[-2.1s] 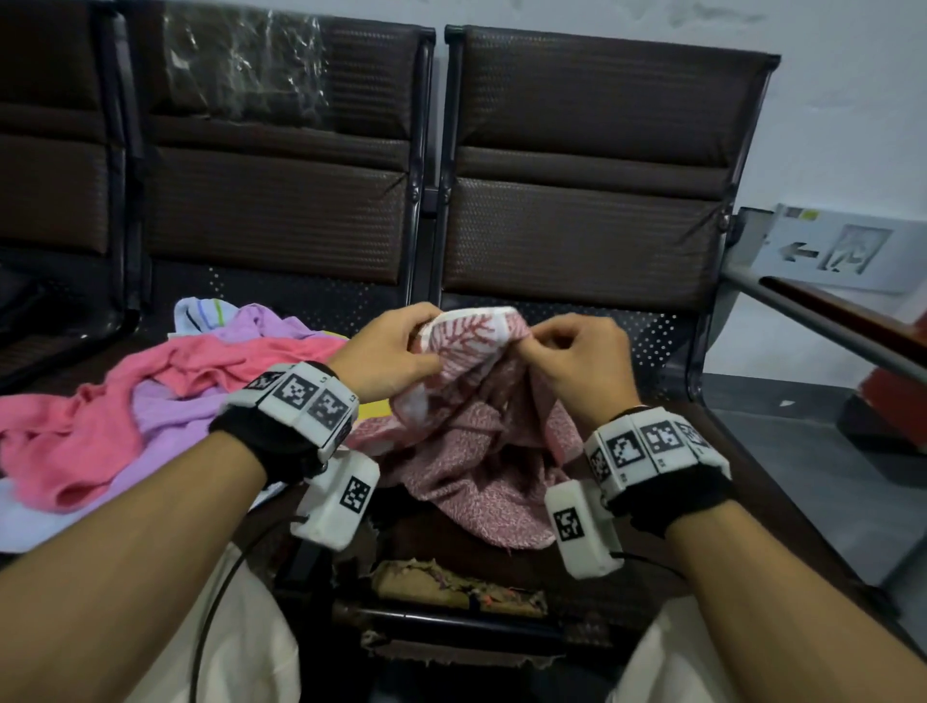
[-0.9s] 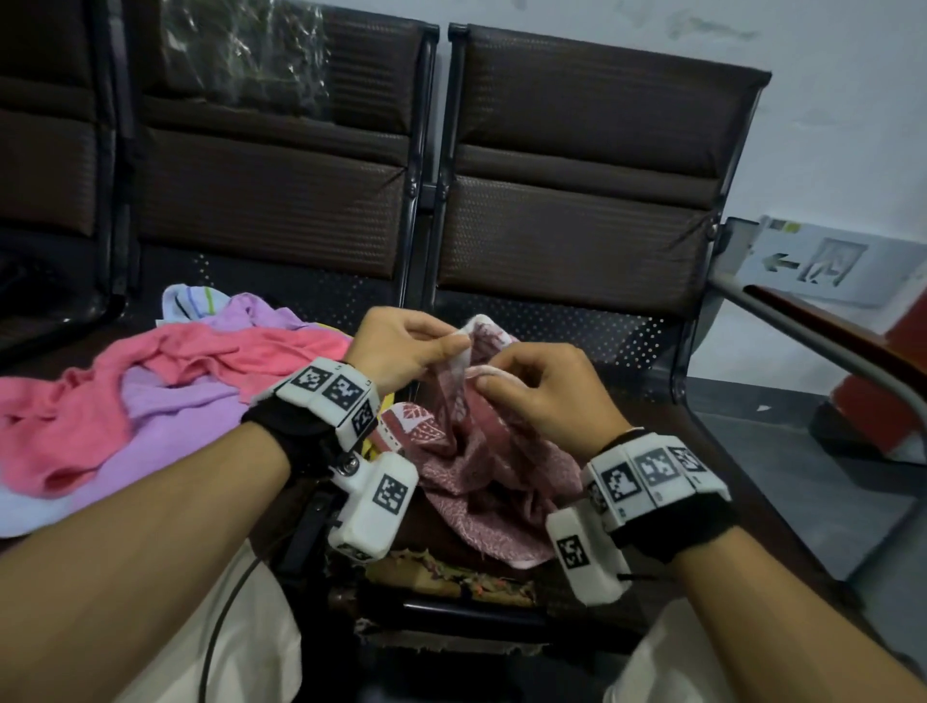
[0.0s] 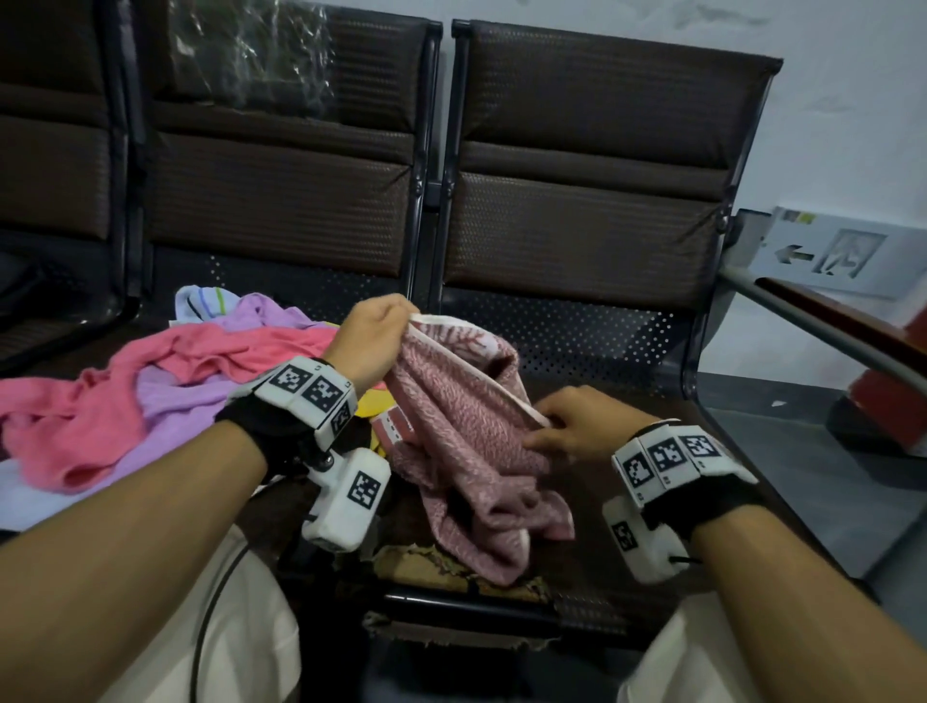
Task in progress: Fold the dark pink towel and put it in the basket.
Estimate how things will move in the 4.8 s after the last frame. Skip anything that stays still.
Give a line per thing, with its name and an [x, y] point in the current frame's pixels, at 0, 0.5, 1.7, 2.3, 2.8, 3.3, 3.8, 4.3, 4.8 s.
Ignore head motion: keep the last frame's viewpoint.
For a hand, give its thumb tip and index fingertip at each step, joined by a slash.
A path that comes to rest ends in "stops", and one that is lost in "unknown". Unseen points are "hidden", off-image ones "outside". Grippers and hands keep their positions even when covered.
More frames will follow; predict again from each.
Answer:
dark pink patterned towel: [466, 435] [477, 441] [470, 429] [467, 442] [505, 399] [508, 406] [505, 443] [494, 453] [489, 465]
left hand: [400, 312]/[419, 332] [390, 316]/[404, 337] [353, 319]/[366, 311] [335, 340]/[359, 332] [372, 240]/[393, 231] [347, 233]/[367, 222] [413, 319]/[423, 302] [394, 323]/[398, 316] [444, 343]/[457, 337]
right hand: [519, 442]/[541, 445] [614, 375]/[597, 371] [599, 377]/[592, 374] [611, 406]/[603, 405] [690, 239]/[692, 247] [701, 248]/[698, 254] [618, 360]/[618, 356] [605, 369]/[602, 366] [535, 393]/[527, 391]

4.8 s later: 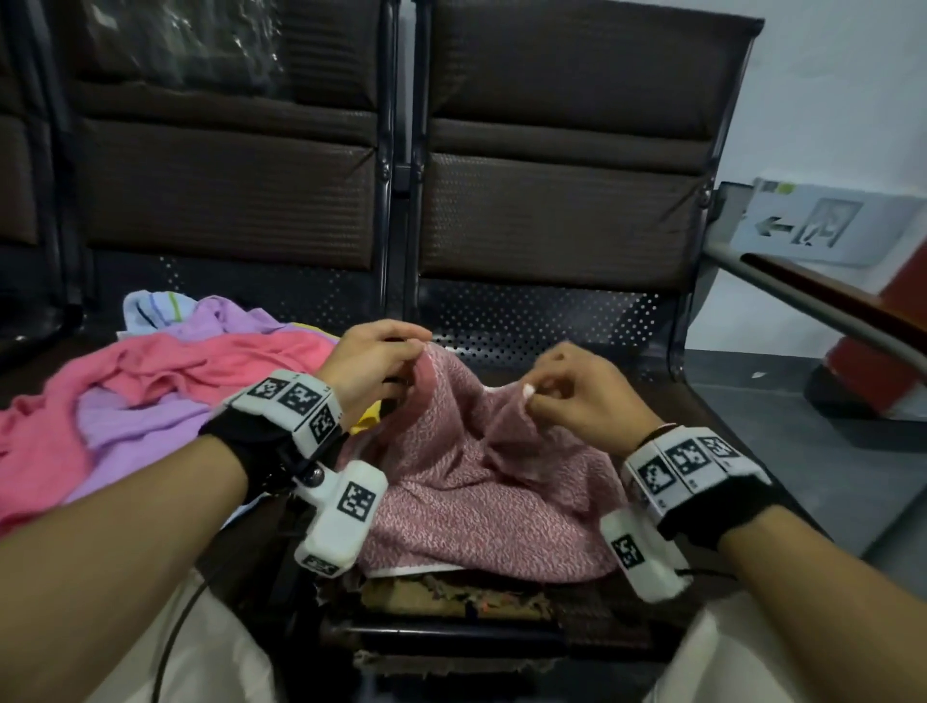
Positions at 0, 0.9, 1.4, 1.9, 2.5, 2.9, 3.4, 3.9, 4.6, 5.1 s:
dark pink patterned towel: [481, 478] [479, 497] [476, 486] [475, 485] [526, 394] [542, 378] [575, 311] [565, 561] [538, 495] [541, 485]
left hand: [423, 348]/[437, 339] [473, 387]/[486, 383] [431, 373]/[466, 358] [444, 349]/[456, 345] [405, 197]/[433, 186] [423, 173]/[442, 166] [471, 211]/[511, 204] [476, 481]/[506, 472] [486, 450]/[485, 391] [529, 527]/[525, 490]
right hand: [526, 397]/[517, 395] [469, 397]/[513, 361] [520, 414]/[526, 392] [533, 406]/[539, 401] [604, 184]/[609, 182] [611, 142]/[633, 134] [666, 248]/[693, 254] [611, 601]/[618, 526] [585, 465]/[598, 444] [574, 576]/[562, 507]

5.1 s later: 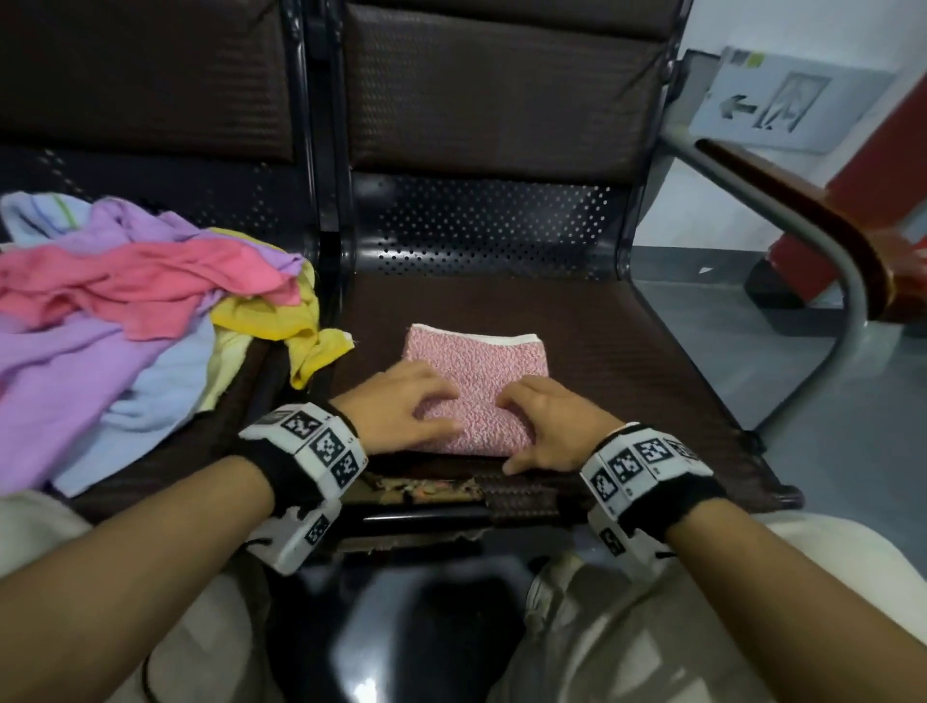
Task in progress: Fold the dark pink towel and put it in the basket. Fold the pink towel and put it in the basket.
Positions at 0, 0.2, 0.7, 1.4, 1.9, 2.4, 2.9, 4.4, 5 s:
dark pink patterned towel: [475, 386] [474, 384] [476, 400] [498, 359] [904, 417] outside [774, 691] hidden hidden
plain bright pink towel: [123, 283] [123, 283] [123, 283] [123, 283] [123, 283] [123, 283] [123, 283] [123, 283] outside
left hand: [461, 425]/[461, 391] [421, 434]/[434, 392] [415, 375]/[415, 371] [515, 374]/[519, 278] [836, 408]/[816, 386] outside/[905, 663] [761, 673]/[743, 667] [166, 326]/[161, 306] [164, 302]/[150, 243]
right hand: [503, 463]/[497, 404] [521, 415]/[505, 385] [528, 386]/[540, 391] [526, 332]/[544, 312] outside outside [826, 675]/[823, 666] [281, 301]/[279, 300] [219, 273]/[229, 282]

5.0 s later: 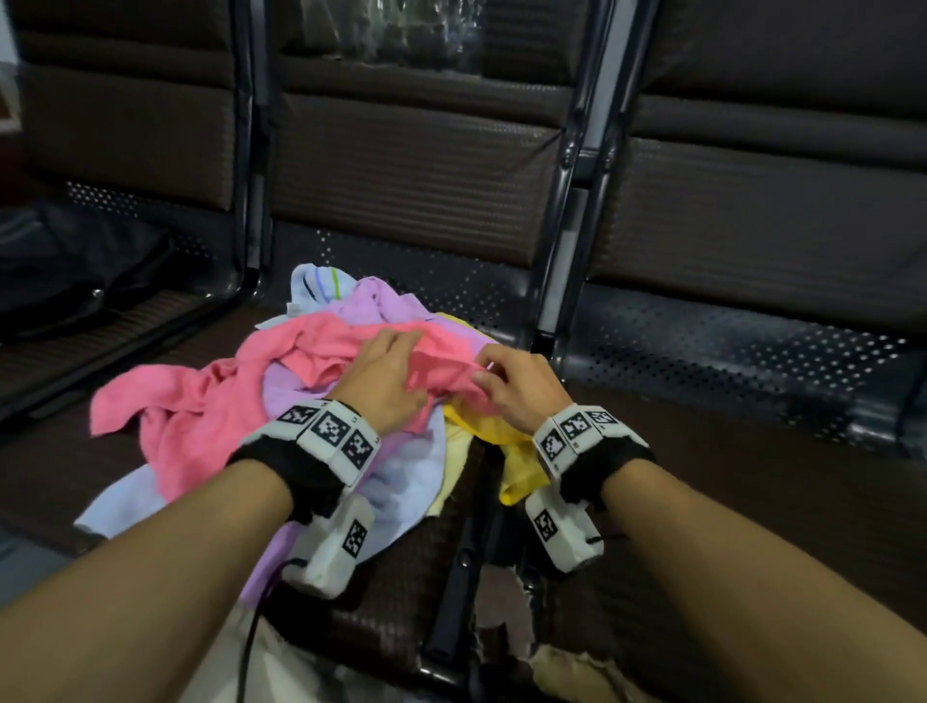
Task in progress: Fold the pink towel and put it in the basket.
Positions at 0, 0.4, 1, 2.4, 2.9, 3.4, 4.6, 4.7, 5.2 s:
plain bright pink towel: [275, 370] [705, 556] outside [775, 625] outside [878, 656] outside outside outside
left hand: [424, 392]/[423, 334] [524, 372]/[520, 366] [757, 346]/[780, 354] [613, 506]/[590, 501] [692, 457]/[689, 485] [613, 452]/[621, 454] [671, 418]/[667, 422] [690, 429]/[699, 441] [675, 441]/[672, 431]
right hand: [476, 373]/[480, 382] [754, 328]/[743, 346] [750, 422]/[745, 417] [746, 600]/[773, 584] [698, 461]/[679, 410] [812, 367]/[800, 411] [711, 492]/[700, 452] [707, 491]/[691, 423] [747, 449]/[738, 446]

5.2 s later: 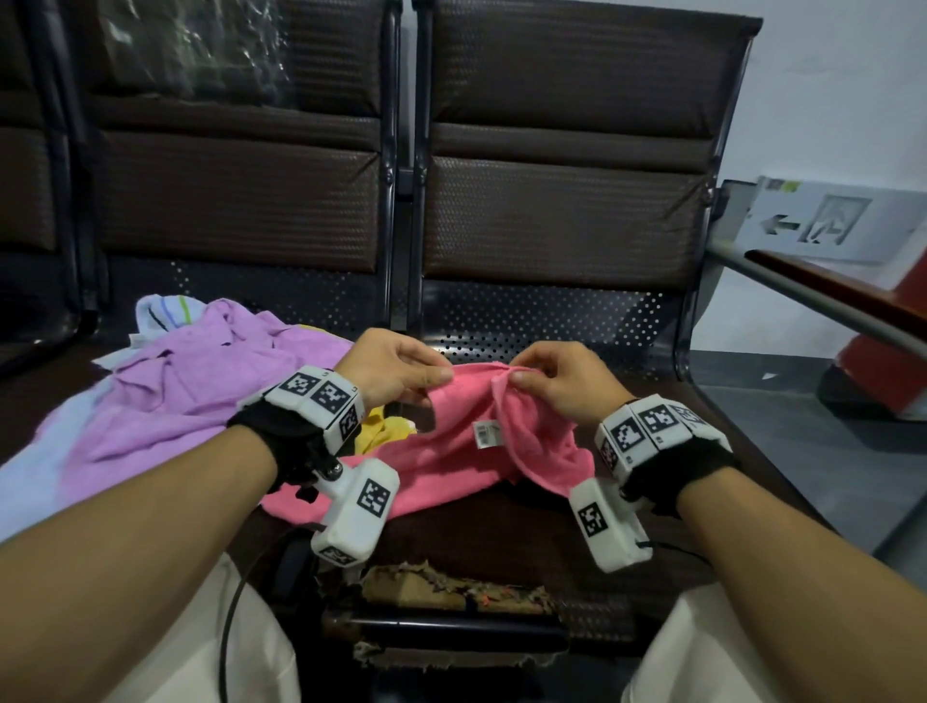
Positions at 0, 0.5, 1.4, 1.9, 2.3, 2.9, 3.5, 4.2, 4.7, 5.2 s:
plain bright pink towel: [461, 438] [472, 447] [445, 426] [445, 436] [451, 440] [488, 443] [519, 403] [501, 460] [493, 480] [489, 480]
left hand: [452, 377]/[451, 370] [473, 376]/[482, 368] [388, 331]/[405, 302] [349, 333]/[367, 331] [334, 363]/[356, 353] [348, 312]/[386, 301] [257, 191]/[289, 175] [394, 333]/[405, 319] [441, 366]/[452, 359] [471, 384]/[479, 374]
right hand: [509, 375]/[505, 374] [488, 368]/[484, 374] [526, 437]/[568, 441] [604, 439]/[596, 429] [604, 430]/[626, 413] [637, 286]/[639, 282] [750, 184]/[750, 203] [595, 350]/[590, 348] [517, 409]/[512, 405] [475, 396]/[489, 398]

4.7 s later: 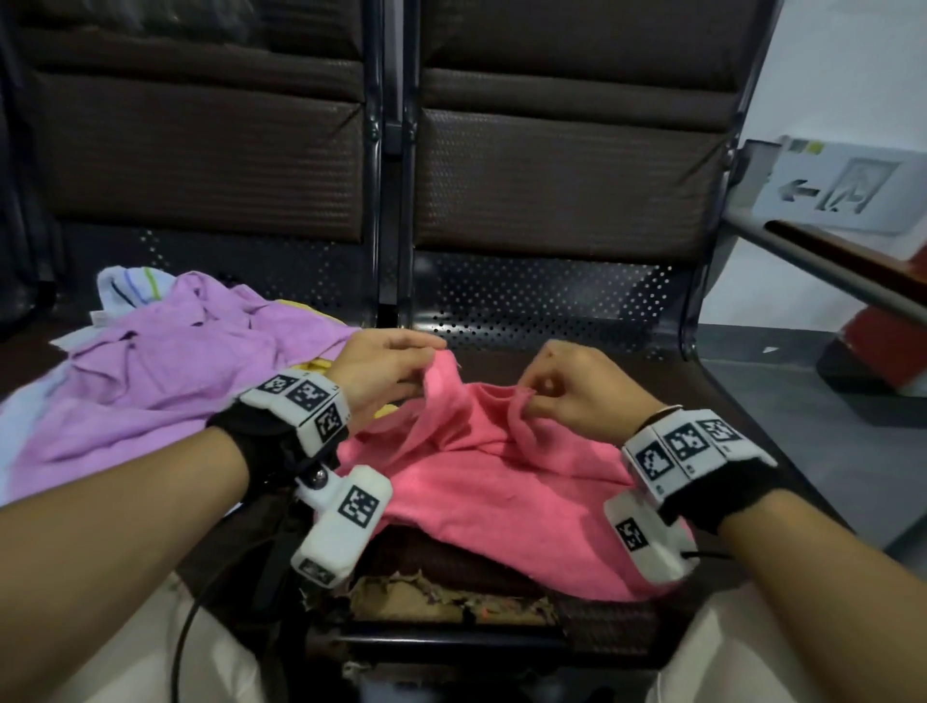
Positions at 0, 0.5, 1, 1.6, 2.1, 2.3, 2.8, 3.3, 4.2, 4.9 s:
plain bright pink towel: [492, 481] [489, 486] [490, 485] [472, 468] [475, 474] [476, 472] [490, 448] [564, 349] [563, 488] [526, 475]
left hand: [435, 356]/[447, 347] [469, 379]/[478, 367] [456, 389]/[480, 376] [397, 343]/[419, 332] [403, 356]/[428, 344] [391, 350]/[413, 334] [411, 311]/[446, 290] [326, 40]/outside [439, 399]/[493, 377] [452, 381]/[469, 368]
right hand: [519, 404]/[514, 399] [473, 393]/[488, 394] [474, 417]/[511, 414] [541, 393]/[546, 377] [542, 394]/[547, 398] [552, 377]/[584, 382] [589, 334]/[579, 336] [692, 34]/[727, 68] [681, 485]/[649, 448] [585, 423]/[589, 410]

